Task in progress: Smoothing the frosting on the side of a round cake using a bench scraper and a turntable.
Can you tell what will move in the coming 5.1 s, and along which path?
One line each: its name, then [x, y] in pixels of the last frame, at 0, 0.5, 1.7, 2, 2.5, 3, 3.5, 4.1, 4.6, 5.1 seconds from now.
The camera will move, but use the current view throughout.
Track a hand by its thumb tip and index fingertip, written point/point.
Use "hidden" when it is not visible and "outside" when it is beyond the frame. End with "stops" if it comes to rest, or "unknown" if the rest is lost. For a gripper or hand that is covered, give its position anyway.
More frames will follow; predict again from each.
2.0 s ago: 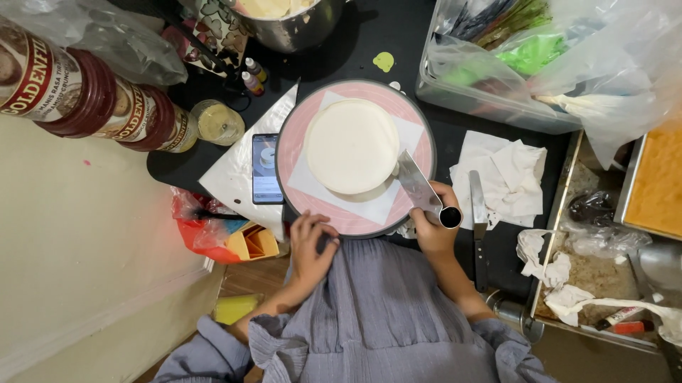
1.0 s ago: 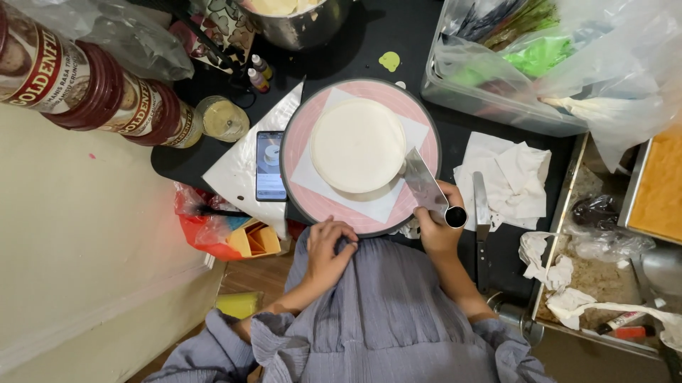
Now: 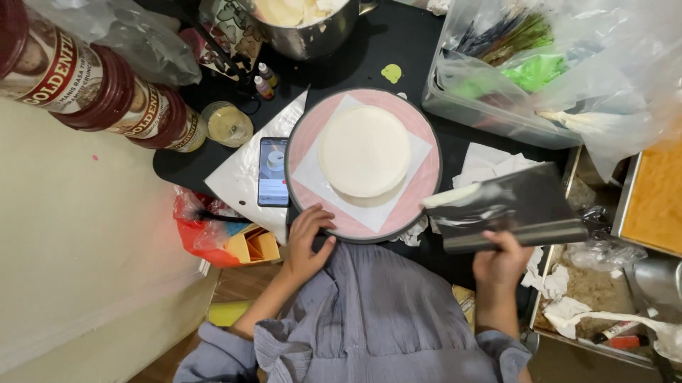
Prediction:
metal bench scraper: [509, 209] [547, 220] [542, 222] [548, 222] [548, 226] [562, 208] [582, 193] [524, 182] [480, 160] [448, 155]
left hand: [337, 237]/[335, 229] [360, 248]/[360, 235] [372, 254]/[373, 245] [372, 255]/[374, 246] [371, 253]/[374, 247] [277, 175]/[283, 180] [347, 64]/[350, 82] [395, 65]/[362, 95] [462, 104]/[435, 109] [478, 135]/[442, 147]
right hand: [501, 233]/[518, 204] [542, 242]/[546, 221] [551, 245]/[548, 221] [558, 245]/[555, 223] [556, 252]/[553, 227] [563, 236]/[566, 208] [536, 217]/[552, 202] [494, 203]/[521, 182] [461, 177]/[474, 161] [449, 181]/[452, 155]

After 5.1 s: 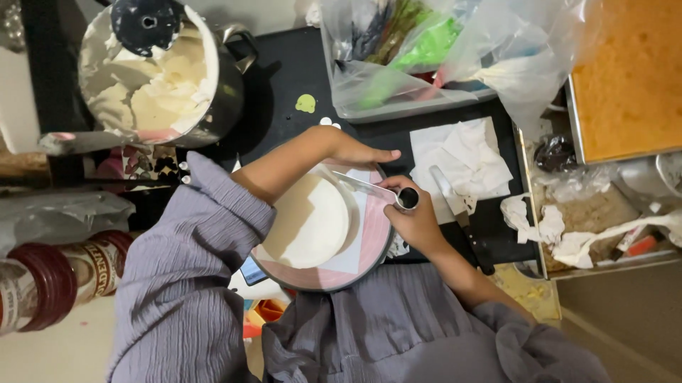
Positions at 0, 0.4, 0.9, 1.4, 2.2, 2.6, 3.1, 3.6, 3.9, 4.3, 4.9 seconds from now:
metal bench scraper: [375, 187] [373, 197] [375, 201] [371, 203] [371, 204] stops
round white frosted cake on square board: [303, 219] [299, 222] [298, 220] [299, 217] [297, 214] [296, 215] [291, 212] stops
left hand: [396, 151]/[377, 163] [397, 158]/[377, 173] [386, 147]/[369, 157] [341, 122]/[331, 135] [279, 136]/[268, 141] [260, 169]/[259, 158] [240, 222]/[242, 194] [250, 261]/[242, 240] [261, 271]/[245, 236] [284, 290]/[270, 263] [314, 312]/[300, 278]
right hand: [389, 212]/[378, 187] [388, 213]/[373, 193] [388, 218]/[373, 199] [386, 221]/[372, 202] [389, 223]/[373, 202] [389, 225]/[373, 205] stops

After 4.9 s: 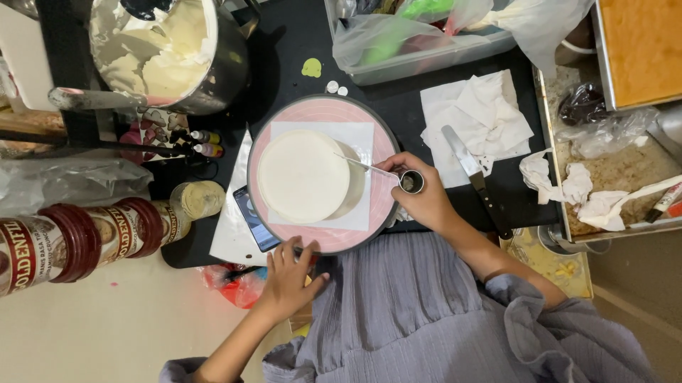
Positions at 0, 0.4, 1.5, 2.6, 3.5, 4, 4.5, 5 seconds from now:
metal bench scraper: [379, 170] [379, 171] [477, 112] [234, 28] outside outside [532, 86] [524, 113]
pink cake turntable with grey rim: [324, 174] [325, 175] [323, 169] [333, 159] [328, 162] [326, 171] [325, 176] [323, 179]
round white frosted cake on square board: [304, 177] [305, 176] [308, 165] [334, 155] [327, 149] [324, 151] [322, 153] [319, 156]
left hand: [327, 276]/[313, 244] [347, 280]/[353, 248] [356, 257]/[387, 235] [351, 238]/[366, 225] [350, 242]/[365, 229] [355, 251]/[371, 240] [364, 255]/[379, 245] [349, 254]/[357, 249]
right hand: [398, 192]/[384, 170] [398, 193]/[385, 170] [462, 155]/[472, 129] [245, 34]/[220, 21] outside [503, 26]/outside [550, 103]/[542, 87] [540, 132]/[531, 110]

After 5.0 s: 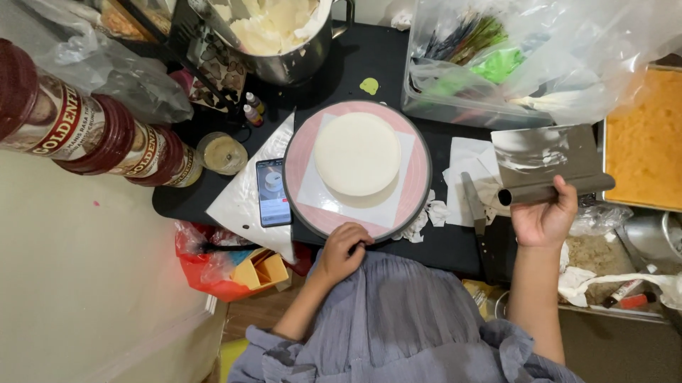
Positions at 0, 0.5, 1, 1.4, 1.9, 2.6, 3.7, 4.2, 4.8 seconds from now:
metal bench scraper: [549, 164] [544, 155] [570, 156] [558, 162] [505, 162] [452, 145] [426, 149] [426, 152] [428, 159]
round white frosted cake on square board: [357, 154] [362, 151] [359, 155] [355, 157] [360, 171] [354, 170] [351, 169] stops
left hand: [359, 247]/[369, 244] [380, 257]/[392, 251] [316, 226]/[320, 222] [283, 146]/[287, 147] [368, 77]/[347, 102] [449, 102]/[413, 118] [465, 125]/[421, 129] [462, 124]/[421, 127] [450, 104]/[413, 115]
right hand: [559, 181]/[555, 163] [556, 172]/[549, 154] [538, 191]/[543, 165] [526, 195]/[531, 186] [480, 193]/[503, 165] [450, 173]/[452, 146] [434, 172]/[426, 146] [434, 174]/[425, 150] [432, 179]/[424, 153]

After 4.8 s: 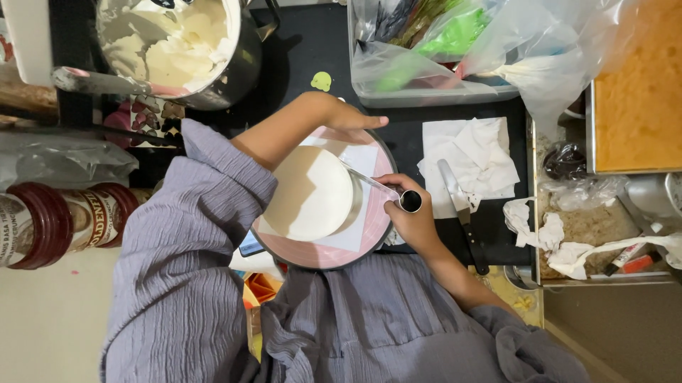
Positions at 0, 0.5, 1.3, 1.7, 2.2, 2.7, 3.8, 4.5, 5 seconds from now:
pink cake turntable with grey rim: [322, 195] [320, 190] [319, 187] stops
round white frosted cake on square board: [307, 194] [306, 188] [307, 184] [308, 181] stops
left hand: [394, 122]/[363, 125] [356, 102]/[334, 111] [305, 107]/[289, 109] [275, 131]/[271, 112] [248, 184]/[256, 148] [242, 217]/[244, 194] [290, 264]/[286, 240] [334, 292]/[346, 265] [351, 273]/[386, 252]

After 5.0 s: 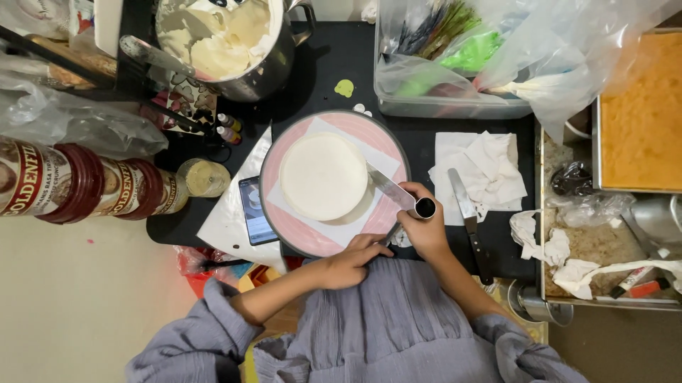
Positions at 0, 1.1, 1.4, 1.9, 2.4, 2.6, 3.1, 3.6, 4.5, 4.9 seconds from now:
metal bench scraper: [397, 193] [483, 183] [499, 176] [517, 182] [535, 190] [546, 194] [546, 161] [528, 147] [536, 154] [548, 165]
round white frosted cake on square board: [324, 177] [325, 173] [326, 172] [322, 173] [323, 176] [326, 175] [330, 185] [341, 194] [334, 183] [331, 169]
left hand: [357, 272]/[392, 254] [346, 275]/[359, 273] [346, 279]/[356, 276] [346, 279]/[355, 277] [339, 278]/[341, 278] [285, 259]/[294, 262] [256, 218]/[257, 204] [322, 273]/[328, 261] [329, 271]/[337, 261] [316, 273]/[327, 269]
right hand: [404, 219]/[397, 189] [464, 216]/[488, 191] [479, 216]/[501, 188] [492, 222]/[519, 193] [511, 228]/[516, 190] [535, 211]/[535, 170] [550, 176]/[541, 151] [530, 160]/[525, 140] [537, 169]/[531, 151] [553, 183]/[547, 155]

